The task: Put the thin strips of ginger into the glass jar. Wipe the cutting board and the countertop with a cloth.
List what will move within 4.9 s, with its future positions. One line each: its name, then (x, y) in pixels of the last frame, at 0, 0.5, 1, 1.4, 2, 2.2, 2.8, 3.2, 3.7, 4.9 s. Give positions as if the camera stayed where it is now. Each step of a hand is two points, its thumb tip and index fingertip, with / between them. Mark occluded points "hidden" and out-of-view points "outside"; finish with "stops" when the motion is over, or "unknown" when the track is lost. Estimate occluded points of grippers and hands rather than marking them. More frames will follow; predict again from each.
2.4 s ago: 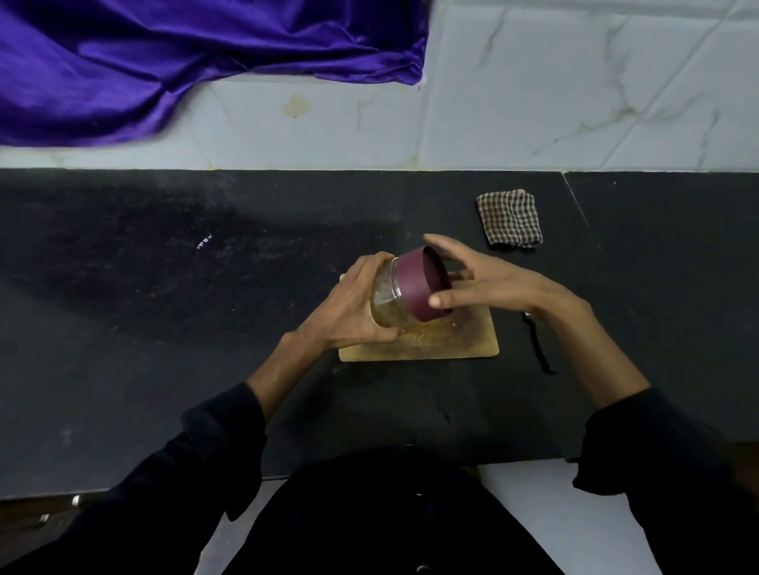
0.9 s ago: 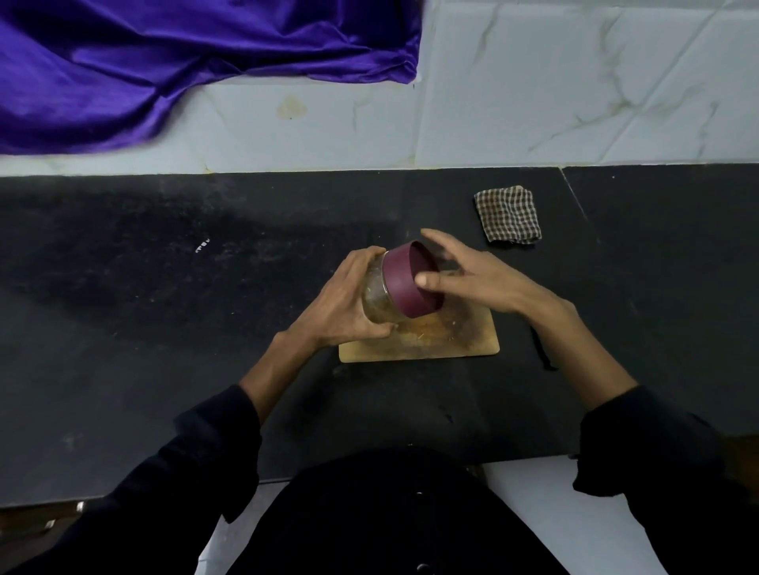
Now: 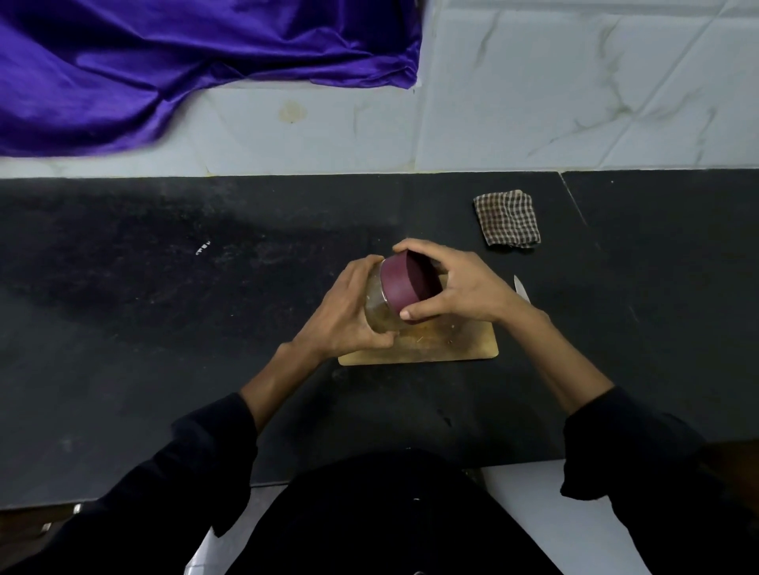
glass jar with maroon lid: (400, 289) (393, 270) (408, 205) (395, 186) stops
checkered cloth: (508, 219) (508, 219) (508, 219) (508, 219) (508, 219) (508, 219) (498, 223) (505, 220) (453, 256) (373, 287)
wooden cutting board: (422, 336) (422, 336) (422, 336) (422, 336) (422, 336) (422, 336) (422, 336) (422, 336) (419, 318) (397, 278)
left hand: (398, 336)/(384, 261) (412, 314)/(376, 251) (403, 242)/(368, 198) (386, 228)/(361, 189) (453, 253)/(437, 214) (492, 250)/(475, 208) (500, 248)/(484, 209) (487, 259)/(470, 220) (382, 301)/(378, 314) (318, 268)/(314, 252)
right hand: (402, 315)/(395, 249) (392, 293)/(411, 221) (396, 219)/(424, 162) (385, 201)/(408, 152) (453, 230)/(473, 195) (508, 226)/(521, 213) (514, 222)/(528, 214) (518, 213)/(512, 211) (454, 260)/(447, 247) (394, 291)/(355, 286)

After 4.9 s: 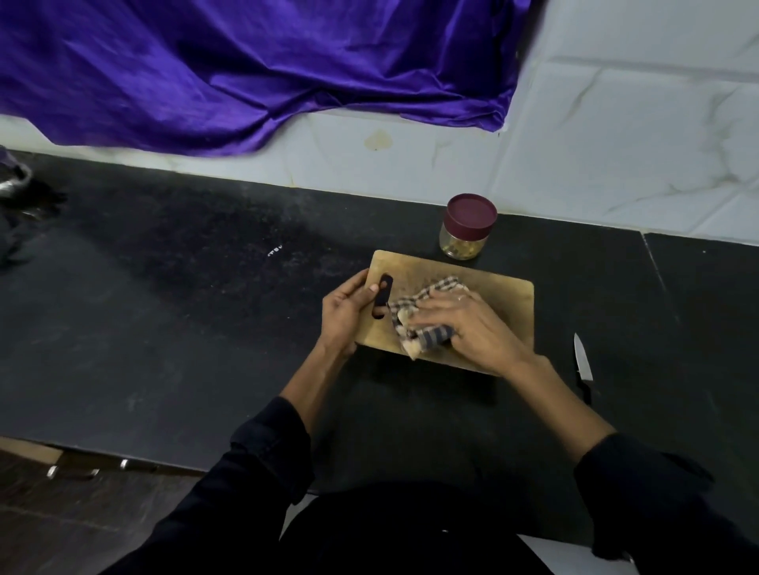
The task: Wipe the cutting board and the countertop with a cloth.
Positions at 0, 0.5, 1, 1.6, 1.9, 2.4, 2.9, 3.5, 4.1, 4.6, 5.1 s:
checkered cloth: (425, 318) (415, 270) (450, 264) (436, 321) (442, 315) (444, 307) (437, 381) (426, 278) (480, 286) (483, 267) (441, 353)
wooden cutting board: (448, 313) (416, 308) (397, 299) (367, 291) (363, 289) (359, 283) (349, 281) stops
left hand: (376, 290)/(374, 274) (349, 283)/(347, 263) (331, 283)/(326, 266) (304, 293)/(300, 281) (302, 299)/(296, 291) (298, 307)/(290, 284) (367, 319)/(365, 295) (359, 310)/(359, 289) (363, 317)/(366, 293) (376, 347)/(387, 314) (377, 345)/(389, 312)
right hand: (445, 326)/(408, 315) (451, 282)/(411, 269) (488, 282)/(453, 260) (465, 327)/(435, 313) (456, 322)/(440, 305) (464, 317)/(445, 299) (470, 369)/(437, 367) (451, 288)/(435, 270) (504, 301)/(483, 292) (511, 273)/(492, 264) (475, 358)/(442, 350)

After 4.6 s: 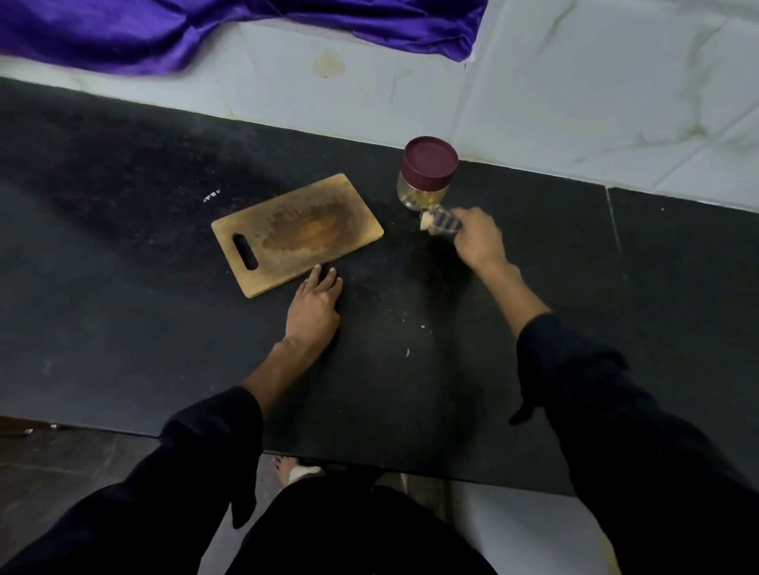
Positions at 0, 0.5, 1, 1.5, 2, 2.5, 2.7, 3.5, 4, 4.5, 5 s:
checkered cloth: (440, 222) (393, 311) (337, 339) (413, 364) (399, 359) (452, 457) (421, 377) (434, 359) (399, 372) (436, 389) (488, 305)
left hand: (323, 306)/(336, 270) (323, 304)/(338, 269) (287, 344)/(315, 313) (315, 343)/(344, 307) (343, 355)/(369, 314) (386, 370)/(422, 339) (364, 362)/(394, 330) (353, 364)/(377, 329) (338, 356)/(355, 319) (362, 361)/(385, 324) (405, 311)/(427, 268)
right hand: (467, 229)/(449, 219) (425, 317)/(394, 309) (366, 342)/(333, 332) (445, 354)/(410, 347) (423, 357)/(400, 355) (479, 445)/(459, 448) (446, 395)/(420, 380) (463, 366)/(439, 357) (427, 370)/(413, 379) (478, 386)/(466, 394) (502, 291)/(496, 286)

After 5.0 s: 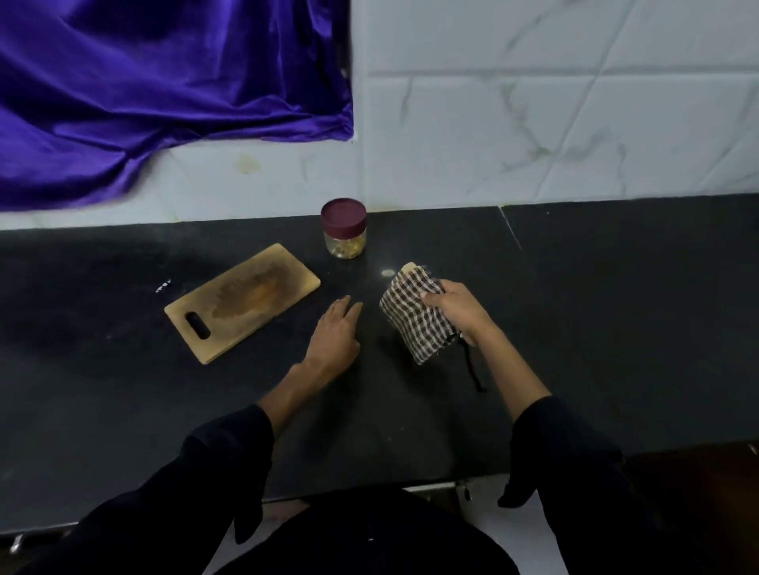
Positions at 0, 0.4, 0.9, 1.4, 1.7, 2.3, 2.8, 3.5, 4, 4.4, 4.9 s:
checkered cloth: (417, 312) (451, 261) (442, 231) (442, 237) stops
wooden cutting board: (242, 301) (242, 301) (242, 301) (242, 301) (242, 301) (248, 295) (248, 298) (318, 309) (340, 313) stops
black-handled knife: (471, 364) (471, 364) (471, 364) (471, 364) (471, 364) (471, 364) (471, 364) (471, 364) (471, 364) (471, 364) (463, 333)
left hand: (347, 334)/(357, 293) (411, 289)/(395, 257) (425, 256)/(408, 229) (421, 263)/(408, 235) (394, 289)/(382, 259) (235, 330)/(218, 305) (198, 325)/(189, 337) (259, 327)/(251, 320) (284, 318)/(277, 322) (286, 324)/(273, 311) (395, 328)/(383, 293)
right hand: (420, 295)/(415, 292) (460, 245)/(454, 245) (453, 216)/(449, 218) (465, 233)/(460, 236) (417, 261)/(419, 252) (309, 279)/(306, 275) (309, 268)/(310, 262) (384, 306)/(386, 305) (400, 317)/(405, 314) (399, 317)/(404, 316) (459, 347)/(482, 342)

